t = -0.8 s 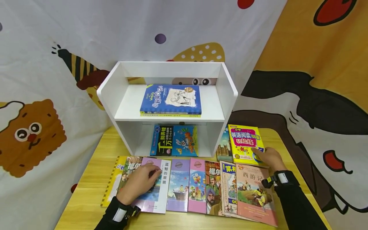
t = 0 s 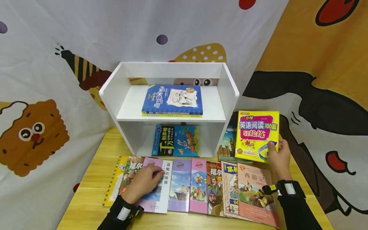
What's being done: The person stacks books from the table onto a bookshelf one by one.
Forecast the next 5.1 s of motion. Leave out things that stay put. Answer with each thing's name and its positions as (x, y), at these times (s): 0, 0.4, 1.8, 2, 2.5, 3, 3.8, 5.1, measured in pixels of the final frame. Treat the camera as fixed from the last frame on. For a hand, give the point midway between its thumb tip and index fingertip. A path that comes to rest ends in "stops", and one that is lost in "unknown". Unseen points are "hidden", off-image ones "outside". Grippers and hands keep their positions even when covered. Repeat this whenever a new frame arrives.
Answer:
yellow and pink English reading book: (258, 135) (276, 132) (196, 171) (195, 167) (190, 160) (197, 156) (189, 154) (177, 154)
left hand: (166, 174) (166, 173) (178, 164) (175, 161) (167, 154) (168, 153) (166, 153) (162, 162)
right hand: (277, 141) (290, 142) (217, 164) (222, 158) (215, 162) (224, 158) (216, 163) (195, 161)

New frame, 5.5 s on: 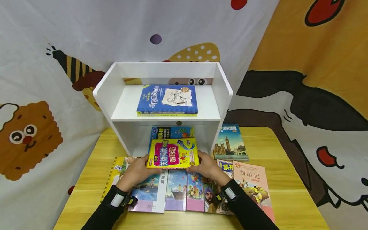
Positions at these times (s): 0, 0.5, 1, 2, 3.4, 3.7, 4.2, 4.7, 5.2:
yellow and pink English reading book: (174, 153) (173, 151) (172, 147) (172, 142) stops
left hand: (159, 163) (157, 165) (155, 159) (155, 159) (154, 155) (154, 155) (154, 156) (154, 157) (141, 165)
right hand: (190, 162) (190, 160) (189, 159) (189, 153) (190, 153) (190, 152) (190, 152) (194, 153) (205, 163)

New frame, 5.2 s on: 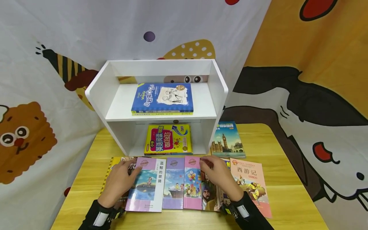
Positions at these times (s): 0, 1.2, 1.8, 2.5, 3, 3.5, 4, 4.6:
illustrated Sherlock Holmes book: (127, 180) (124, 180) (123, 172) (169, 168) (174, 165) (169, 162) (166, 147) (169, 144)
left hand: (138, 165) (126, 172) (119, 163) (155, 163) (154, 157) (154, 159) (149, 149) (149, 156)
right hand: (202, 162) (196, 168) (193, 170) (181, 170) (190, 158) (193, 149) (196, 161) (201, 152)

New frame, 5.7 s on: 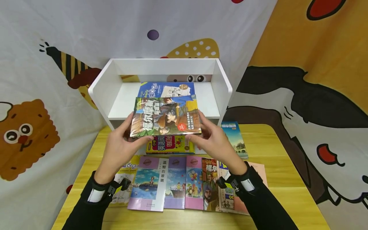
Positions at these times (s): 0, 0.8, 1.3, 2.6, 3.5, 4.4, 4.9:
illustrated Sherlock Holmes book: (166, 116) (166, 104) (166, 101) (166, 95) stops
left hand: (143, 126) (143, 118) (143, 113) (140, 107) (143, 127) (153, 169) (152, 176)
right hand: (195, 124) (193, 116) (192, 111) (192, 105) (204, 126) (232, 147) (240, 152)

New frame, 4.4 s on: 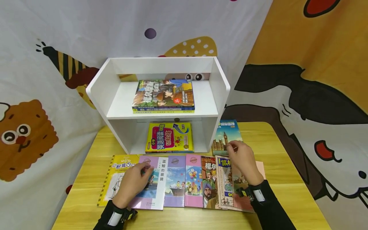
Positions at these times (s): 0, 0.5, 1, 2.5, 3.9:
teal geography book with Big Ben cover: (228, 137) (228, 138) (228, 137) (259, 131) (174, 152)
left hand: (153, 168) (152, 175) (153, 176) (158, 171) (151, 148)
right hand: (231, 145) (239, 150) (241, 150) (270, 140) (206, 156)

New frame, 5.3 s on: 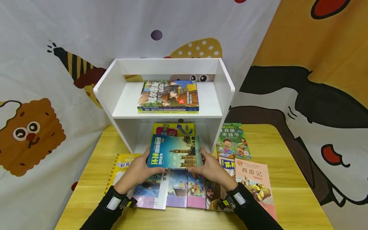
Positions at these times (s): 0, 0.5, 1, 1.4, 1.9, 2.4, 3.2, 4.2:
teal geography book with Big Ben cover: (175, 151) (174, 148) (174, 149) (173, 146) (173, 143) (172, 140) (172, 137) (171, 136)
left hand: (159, 156) (160, 154) (160, 157) (159, 156) (157, 153) (156, 152) (155, 152) (153, 150)
right hand: (197, 157) (197, 154) (194, 156) (193, 154) (193, 151) (193, 149) stops

